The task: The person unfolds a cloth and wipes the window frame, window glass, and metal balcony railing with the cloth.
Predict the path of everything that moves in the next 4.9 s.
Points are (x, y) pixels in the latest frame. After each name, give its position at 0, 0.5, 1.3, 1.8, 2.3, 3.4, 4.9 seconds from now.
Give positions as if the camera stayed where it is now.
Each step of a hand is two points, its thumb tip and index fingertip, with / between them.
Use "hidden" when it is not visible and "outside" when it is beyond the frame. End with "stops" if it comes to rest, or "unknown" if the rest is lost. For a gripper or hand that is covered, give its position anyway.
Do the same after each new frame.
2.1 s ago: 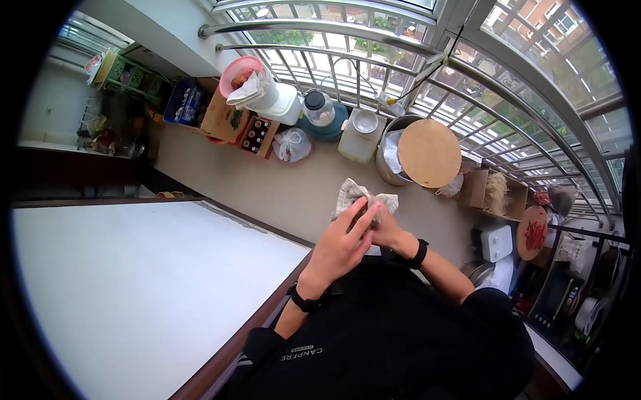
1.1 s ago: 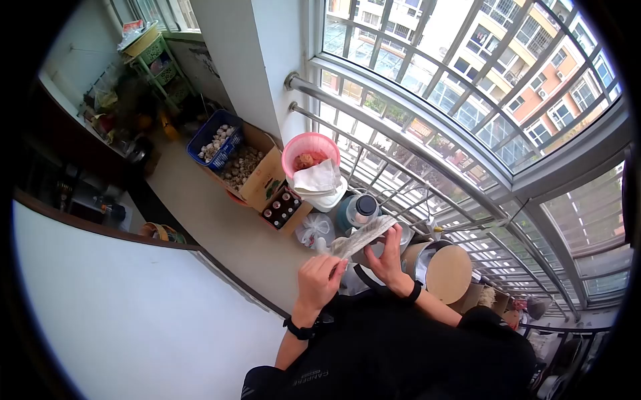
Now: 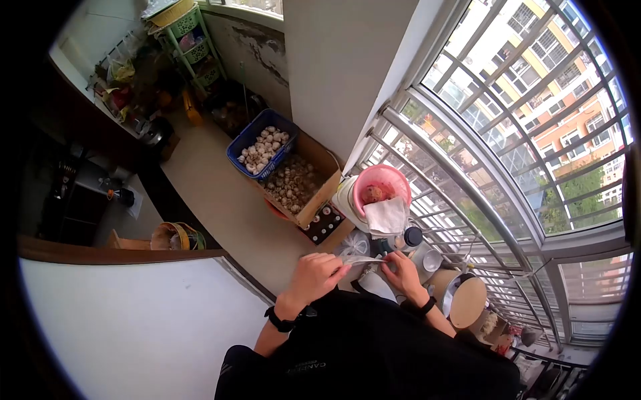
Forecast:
beige striped cleaning cloth: (361, 260) (377, 258) (432, 250) (396, 269) (396, 251) (515, 224) (616, 207)
left hand: (349, 267)/(338, 270) (378, 264)/(368, 266) (428, 260)/(421, 256) (381, 264)/(373, 262) (381, 256)/(373, 253) (484, 206)/(483, 204) (612, 224)/(623, 215)
right hand: (384, 265)/(386, 262) (405, 271)/(407, 269) (448, 268)/(449, 267) (419, 284)/(421, 284) unknown

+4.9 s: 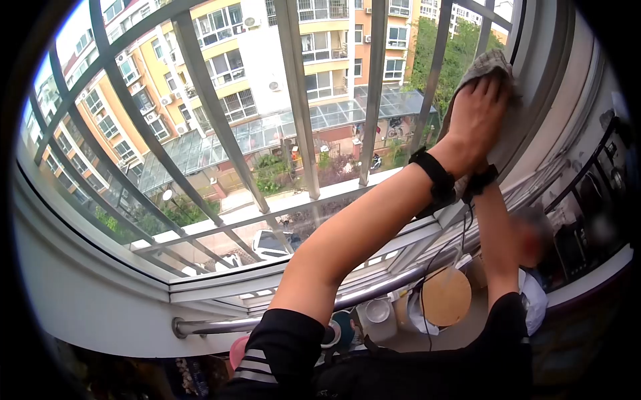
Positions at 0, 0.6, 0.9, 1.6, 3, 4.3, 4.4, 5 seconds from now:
beige striped cleaning cloth: (479, 78) (155, 164) (97, 236) (111, 210) (420, 135) (119, 245) (127, 241) (370, 173)
left hand: (499, 111)/(505, 70) (156, 180)/(100, 139) (77, 216)/(53, 203) (103, 223)/(84, 217) (450, 158)/(461, 130) (118, 252)/(103, 243) (132, 251)/(113, 241) (407, 200)/(394, 164)
right hand: (466, 96)/(502, 83) (142, 174)/(120, 139) (79, 221)/(56, 209) (108, 227)/(88, 215) (396, 150)/(430, 124) (114, 257)/(100, 241) (128, 256)/(113, 240) (400, 171)/(414, 146)

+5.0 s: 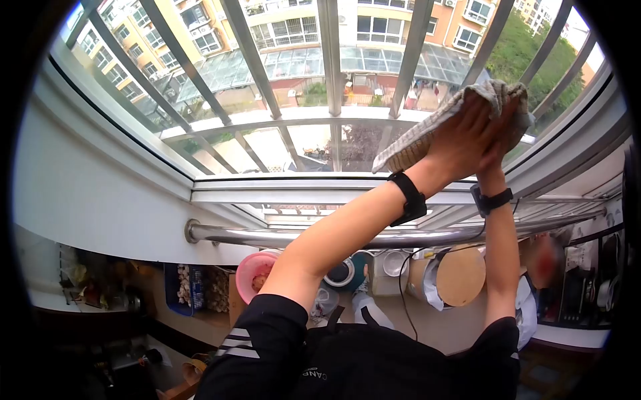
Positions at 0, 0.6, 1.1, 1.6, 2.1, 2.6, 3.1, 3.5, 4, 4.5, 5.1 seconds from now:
beige striped cleaning cloth: (461, 112) (503, 146) (403, 134) (173, 164) (177, 158) (409, 160) (466, 183) (447, 183) (307, 176) (194, 184) (205, 190)
left hand: (496, 152)/(496, 110) (516, 170)/(532, 156) (390, 168)/(408, 131) (171, 171)/(149, 159) (199, 169)/(175, 157) (443, 196)/(432, 152) (479, 219)/(486, 189) (438, 218)/(446, 198) (309, 206)/(311, 187) (208, 203)/(197, 186) (221, 203)/(207, 189)
right hand: (486, 124)/(505, 106) (500, 164)/(524, 155) (361, 156)/(391, 127) (173, 181)/(155, 162) (191, 172)/(177, 157) (434, 168)/(436, 144) (477, 202)/(498, 179) (448, 198)/(464, 184) (325, 199)/(326, 188) (211, 203)/(209, 190) (232, 212)/(223, 189)

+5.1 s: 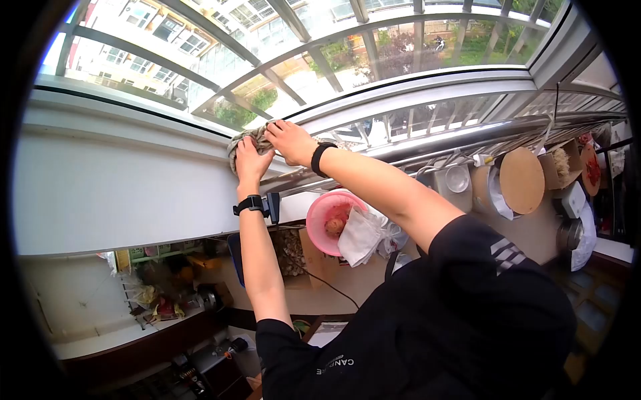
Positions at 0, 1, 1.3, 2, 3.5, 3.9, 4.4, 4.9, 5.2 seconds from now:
beige striped cleaning cloth: (252, 142) (338, 140) (339, 119) (333, 130) (338, 139) (365, 135) (445, 125) (511, 93) (513, 87)
left hand: (273, 150)/(254, 142) (336, 127)/(331, 118) (343, 128)/(333, 123) (340, 125)/(332, 119) (336, 126)/(335, 115) (313, 142)/(309, 133) (374, 130)/(370, 128) (485, 97)/(483, 73) (492, 119)/(499, 85)
right hand: (287, 154)/(271, 134) (333, 120)/(326, 107) (344, 111)/(339, 92) (337, 118)/(332, 106) (327, 113)/(329, 96) (408, 97)/(398, 80) (507, 109)/(505, 101) (536, 86)/(542, 79) (526, 90)/(538, 81)

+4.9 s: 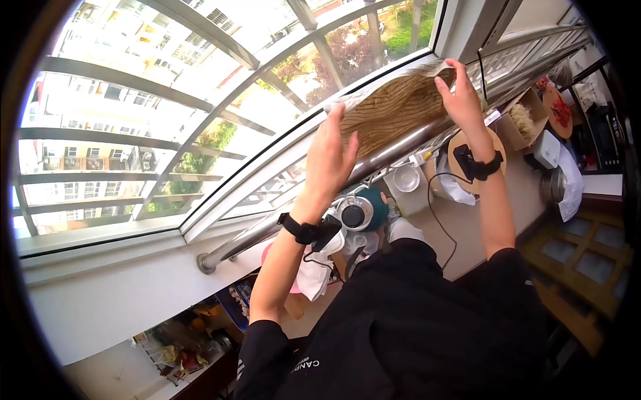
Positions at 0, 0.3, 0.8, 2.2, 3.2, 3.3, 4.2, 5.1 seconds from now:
beige striped cleaning cloth: (396, 108) (409, 89) (385, 112) (195, 226) (189, 247) (188, 244) (211, 257) (206, 236)
left hand: (352, 136)/(341, 109) (384, 143)/(382, 100) (371, 135)/(373, 98) (206, 235)/(191, 229) (209, 262)/(196, 259) (212, 264)/(197, 260) (211, 283)/(205, 281) (191, 232)/(179, 228)
right hand: (437, 77)/(447, 61) (431, 82)/(447, 61) (382, 94)/(406, 74) (188, 250)/(192, 236) (187, 263)/(184, 245) (190, 263)/(185, 246) (224, 229)/(211, 223) (231, 242)/(230, 240)

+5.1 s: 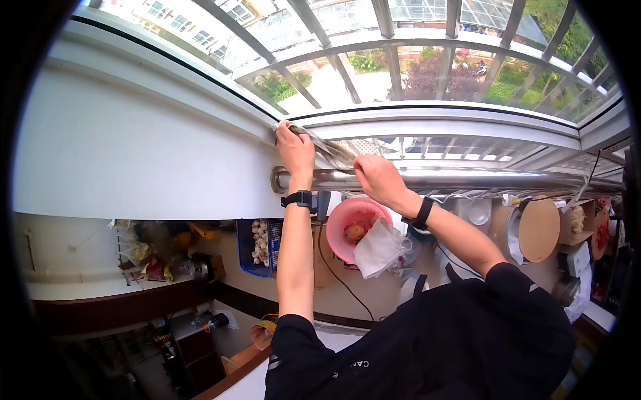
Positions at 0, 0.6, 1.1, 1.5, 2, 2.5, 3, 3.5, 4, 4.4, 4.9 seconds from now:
beige striped cleaning cloth: (324, 148) (317, 144) (323, 149) (328, 149) (347, 154) (344, 149) (329, 148) (375, 146) (510, 155) (578, 173) (584, 172)
left hand: (299, 134)/(288, 121) (301, 135)/(289, 123) (302, 135)/(290, 123) (305, 137)/(293, 125) (303, 136)/(290, 124) (305, 135)/(291, 124) (301, 137)/(291, 124) (336, 130)/(319, 121) (492, 130)/(486, 114) (575, 152)/(576, 136) (579, 153)/(583, 141)
right hand: (359, 171)/(360, 167) (349, 172)/(351, 168) (350, 174)/(352, 169) (350, 177)/(351, 169) (350, 177)/(353, 171) (350, 176)/(351, 171) (361, 168)/(360, 164) (427, 149)/(425, 148) (547, 178)/(545, 178) (593, 213)/(592, 211) (594, 206)/(597, 199)

